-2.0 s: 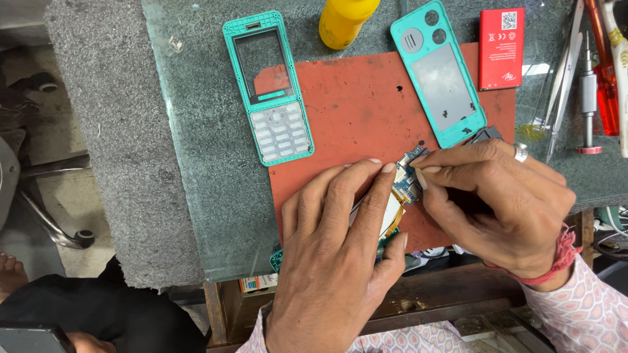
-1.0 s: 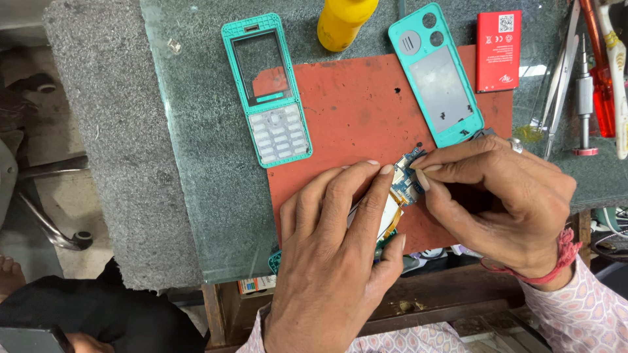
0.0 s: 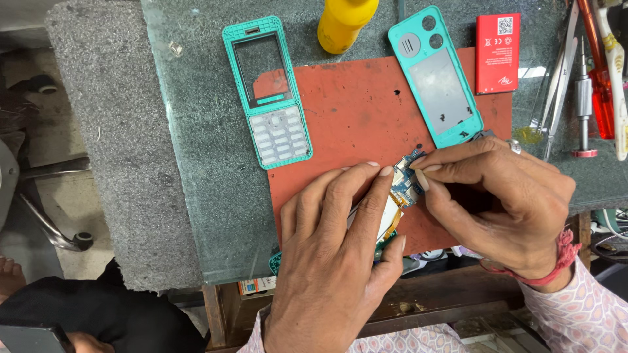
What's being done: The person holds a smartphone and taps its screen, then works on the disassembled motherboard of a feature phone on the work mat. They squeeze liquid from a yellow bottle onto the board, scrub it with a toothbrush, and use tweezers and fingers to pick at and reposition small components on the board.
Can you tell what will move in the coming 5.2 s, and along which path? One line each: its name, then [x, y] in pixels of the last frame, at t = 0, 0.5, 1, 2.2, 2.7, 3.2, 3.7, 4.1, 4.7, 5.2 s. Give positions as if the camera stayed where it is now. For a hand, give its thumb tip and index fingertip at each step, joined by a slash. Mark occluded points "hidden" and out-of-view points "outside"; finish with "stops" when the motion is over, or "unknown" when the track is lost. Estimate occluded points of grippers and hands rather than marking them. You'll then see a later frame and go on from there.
thin metal needle: [412, 170] [412, 169] [412, 169] [414, 169] [412, 169] [412, 168] [412, 167] [412, 168] [412, 168] [442, 156]
left hand: [402, 247]/[388, 175] [402, 248]/[387, 176] [403, 249]/[388, 174] [402, 248]/[387, 173] [402, 248]/[387, 174] [402, 248]/[387, 173] [401, 249]/[388, 173] [401, 249]/[388, 174] [401, 247]/[388, 173] [412, 242]/[391, 162]
right hand: [425, 177]/[442, 170] [426, 177]/[440, 169] [424, 178]/[439, 169] [420, 182]/[436, 175] [423, 178]/[441, 175] [425, 175]/[440, 169] [426, 175]/[440, 168] [425, 175]/[441, 168] [426, 177]/[437, 168] [474, 159]/[478, 152]

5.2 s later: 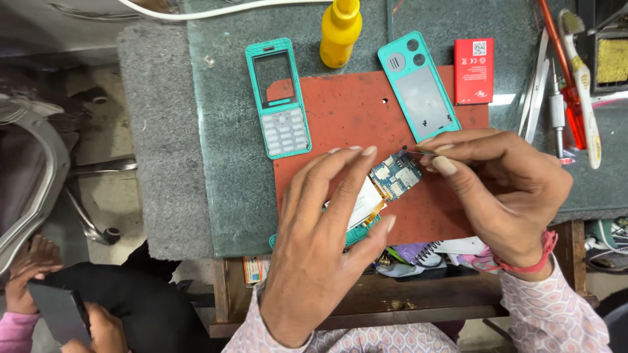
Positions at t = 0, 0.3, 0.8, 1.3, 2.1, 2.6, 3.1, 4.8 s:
thin metal needle: [420, 153] [421, 208] [446, 270] [470, 303] [435, 303] [440, 311] [444, 296] hidden
left hand: [389, 223]/[369, 151] [421, 239]/[409, 200] [441, 294]/[437, 283] [454, 340]/[452, 334] [422, 319]/[426, 295] [427, 309]/[438, 300] [429, 301]/[434, 290] [415, 315]/[414, 303]
right hand: [447, 156]/[450, 150] [450, 207]/[452, 197] [452, 257]/[467, 255] [475, 278]/[497, 291] [448, 298]/[465, 298] [460, 304]/[475, 311] [453, 280]/[467, 288] unknown

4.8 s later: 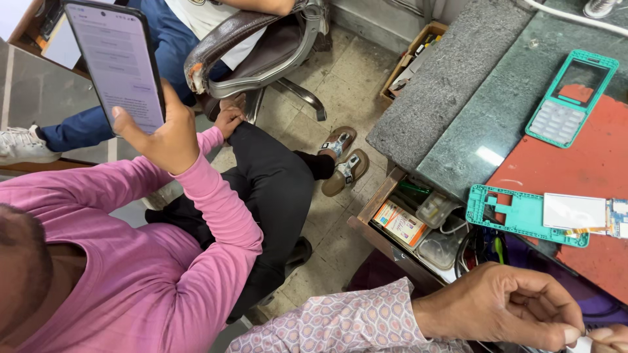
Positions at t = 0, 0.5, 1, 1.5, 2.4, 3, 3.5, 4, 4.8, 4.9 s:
thin metal needle: hidden hidden [601, 329] [589, 326] [602, 328] outside outside outside outside outside
left hand: [558, 338]/[552, 334] [542, 311]/[549, 312] [567, 329]/[574, 332] [572, 321]/[579, 322] [584, 325]/[590, 322] [607, 335]/outside [599, 330]/[604, 311] [610, 343]/[607, 332] [607, 352]/[607, 345] [609, 352]/[610, 345]
right hand: [27, 31]/outside [101, 44]/[112, 5] [574, 267]/[590, 256] [599, 332]/[621, 341] [623, 339]/outside [625, 340]/outside outside outside outside outside

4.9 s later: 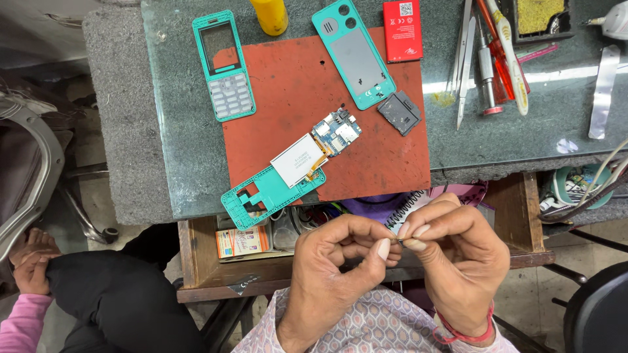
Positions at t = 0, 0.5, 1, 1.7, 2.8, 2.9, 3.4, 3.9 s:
left hand: [387, 248]/[389, 237] [387, 251]/[387, 241] [383, 248]/[387, 237] [382, 244]/[385, 235] [384, 248]/[382, 236] [383, 247]/[382, 234] [379, 246]/[380, 234] [374, 240]/[380, 231]
right hand: [409, 236]/[423, 238] [407, 236]/[421, 242] [408, 236]/[421, 241] [407, 236]/[418, 238] [402, 235]/[412, 230] [401, 233]/[411, 233] stops

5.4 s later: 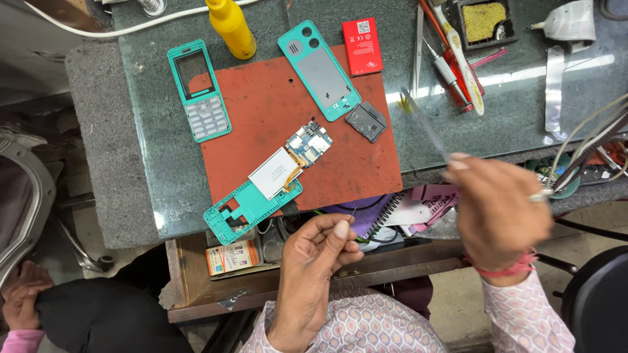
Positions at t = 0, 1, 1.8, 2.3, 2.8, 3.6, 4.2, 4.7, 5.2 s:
thin metal needle: [351, 216] [313, 211] [311, 210] [312, 209] [311, 210] [304, 214] [316, 213] stops
flat steel scalpel: [435, 137] [387, 277] [329, 213] [328, 211] [328, 217] [327, 218] [328, 224] [325, 229] [331, 222]
left hand: [344, 226]/[353, 223] [306, 224]/[318, 232] [299, 221]/[309, 231] [301, 222]/[309, 234] [298, 222]/[312, 233] [296, 222]/[315, 230] [308, 226]/[314, 232] stops
right hand: [460, 170]/[466, 164] [398, 277]/[383, 254] [345, 231]/[329, 208] [347, 230]/[330, 209] [346, 232]/[328, 211] [347, 234]/[330, 213] [349, 235]/[333, 213] [345, 240]/[330, 219] [350, 238]/[333, 216]

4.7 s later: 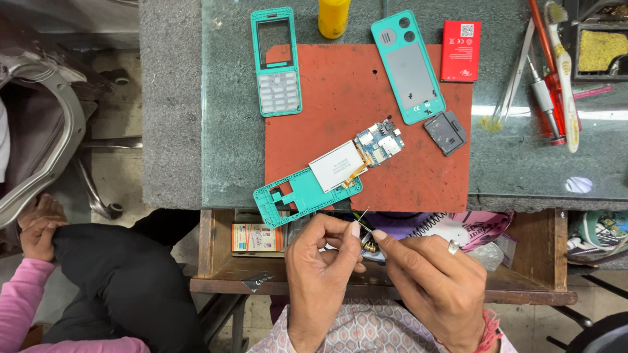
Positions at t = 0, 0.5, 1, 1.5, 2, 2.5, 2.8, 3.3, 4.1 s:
flat steel scalpel: [378, 235] [386, 229] [390, 223] [390, 223] [387, 227] [383, 229] [388, 222] [387, 226] hidden
right hand: [393, 250]/[387, 226] [398, 249]/[390, 224] [399, 247]/[391, 222] [400, 248]/[392, 222] [399, 247]/[392, 221] [398, 246]/[391, 220] [397, 245]/[390, 221] [395, 249]/[388, 224] [485, 188]/[489, 175]

